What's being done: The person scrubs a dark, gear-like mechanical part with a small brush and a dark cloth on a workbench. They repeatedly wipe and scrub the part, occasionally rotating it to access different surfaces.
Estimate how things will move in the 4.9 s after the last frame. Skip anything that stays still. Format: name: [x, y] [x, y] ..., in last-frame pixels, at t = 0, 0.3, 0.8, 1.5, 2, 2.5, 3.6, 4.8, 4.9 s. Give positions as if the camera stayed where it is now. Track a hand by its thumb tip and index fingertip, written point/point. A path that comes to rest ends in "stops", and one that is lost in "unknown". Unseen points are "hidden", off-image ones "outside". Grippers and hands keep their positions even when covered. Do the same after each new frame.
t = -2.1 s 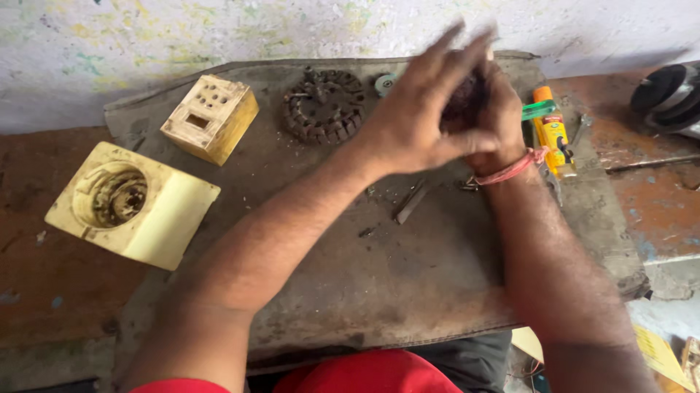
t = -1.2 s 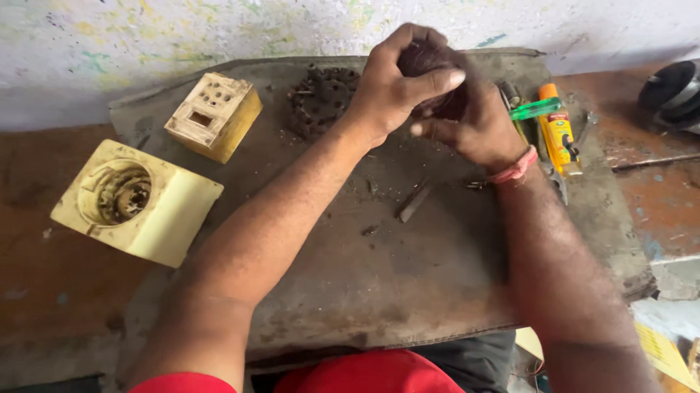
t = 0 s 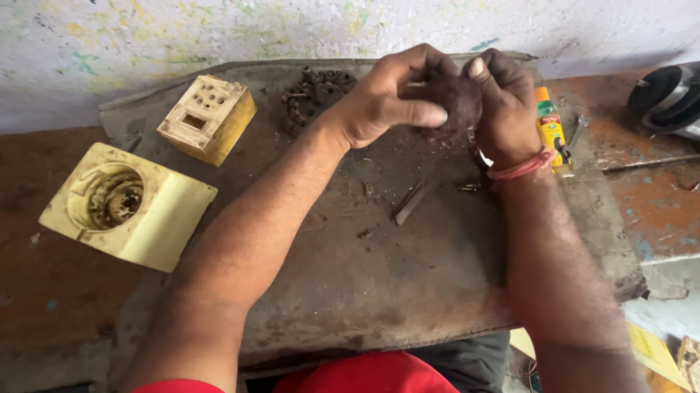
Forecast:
dark reddish-brown ball of wire: [452, 106] [429, 59] [425, 49] [436, 122] [432, 127] [400, 67] hidden [393, 111] [393, 111]
left hand: [439, 120]/[455, 78] [426, 71]/[418, 27] [432, 86]/[439, 40] [472, 172]/[469, 60] [459, 136]/[459, 97] [430, 82]/[417, 73] [335, 7]/[322, 4] [327, 75]/[309, 75] [329, 77]/[308, 71]
right hand: [475, 59]/[470, 82] [429, 89]/[422, 89] [467, 81]/[438, 51] [456, 87]/[434, 84] [457, 106]/[427, 103] [402, 156]/[450, 33] [418, 110]/[430, 100] [381, 126]/[387, 124] [387, 108]/[391, 108]

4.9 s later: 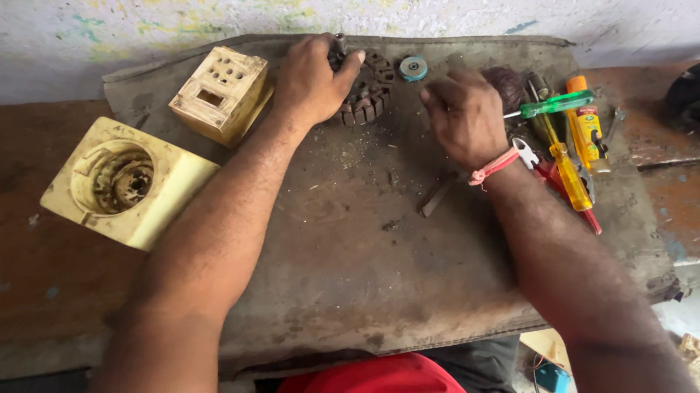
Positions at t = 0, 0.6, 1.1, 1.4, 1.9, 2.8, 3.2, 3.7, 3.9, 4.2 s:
right hand: [424, 95]/[427, 95] [429, 92]/[417, 109] [412, 111]/[418, 112] [409, 106]/[411, 96] [455, 91]/[454, 93] [483, 71]/[483, 83] [540, 56]/[519, 56] [460, 108]/[475, 92] [512, 71]/[513, 68] [524, 59]/[569, 17]

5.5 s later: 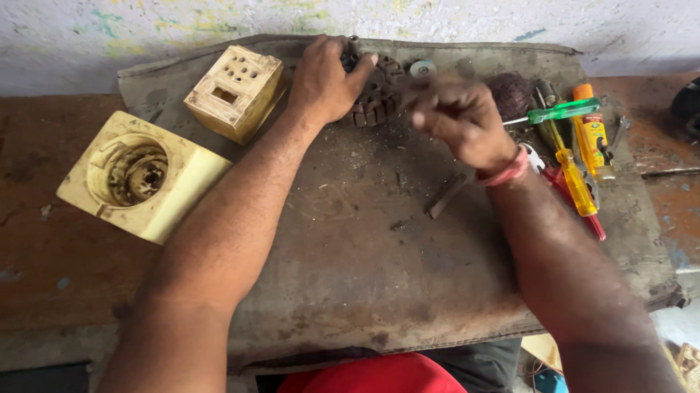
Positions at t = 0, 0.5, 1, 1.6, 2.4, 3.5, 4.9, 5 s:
right hand: [423, 117]/[430, 129] [461, 108]/[461, 129] [530, 58]/[528, 63] [395, 127]/[401, 109] [438, 96]/[431, 109] [428, 124]/[436, 131] [436, 124]/[427, 114] [452, 99]/[448, 96]

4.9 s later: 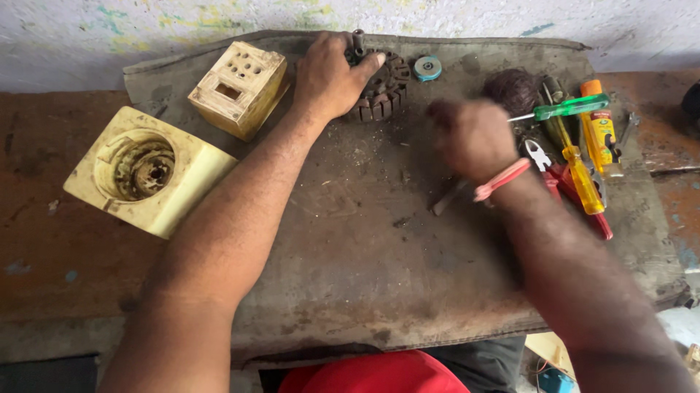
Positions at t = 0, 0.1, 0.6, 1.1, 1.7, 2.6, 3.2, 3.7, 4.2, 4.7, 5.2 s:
right hand: [437, 122]/[429, 112] [453, 96]/[449, 93] [448, 99]/[437, 111] [567, 44]/[558, 58] [402, 103]/[423, 64] [430, 78]/[434, 80] [479, 61]/[474, 72] [506, 74]/[503, 86] [478, 82]/[484, 68] [409, 101]/[413, 98] [397, 138]/[400, 135]

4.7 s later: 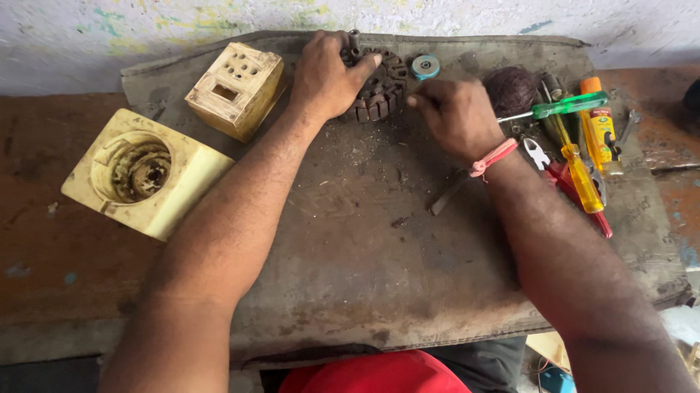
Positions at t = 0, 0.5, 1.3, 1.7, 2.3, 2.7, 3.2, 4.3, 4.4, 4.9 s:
right hand: [410, 99]/[414, 96] [397, 136]/[401, 133] [474, 65]/[459, 90] [478, 74]/[470, 97] [571, 52]/[596, 17] [397, 126]/[409, 102] [407, 133]/[401, 120] [438, 72]/[443, 77] [435, 70]/[440, 74] [441, 81]/[440, 91]

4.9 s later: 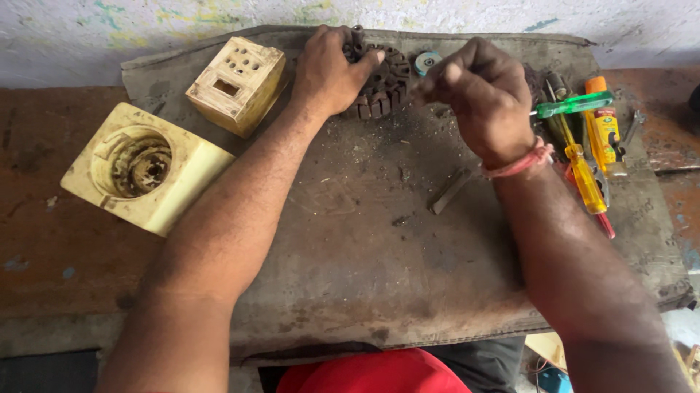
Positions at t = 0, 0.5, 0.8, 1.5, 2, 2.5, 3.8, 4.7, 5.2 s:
left hand: [380, 56]/[355, 52] [380, 58]/[352, 39] [378, 60]/[352, 52] [373, 57]/[346, 48] [378, 56]/[353, 51] [377, 57]/[355, 52] [380, 56]/[356, 53] [377, 59]/[351, 50] [379, 57]/[351, 44]
right hand: [444, 76]/[444, 86] [474, 43]/[465, 50] [422, 145]/[420, 153] [546, 60]/[559, 36] [415, 94]/[420, 95] [397, 117]/[415, 92] [484, 53]/[473, 72] [568, 59]/[596, 45] [406, 114]/[415, 93]

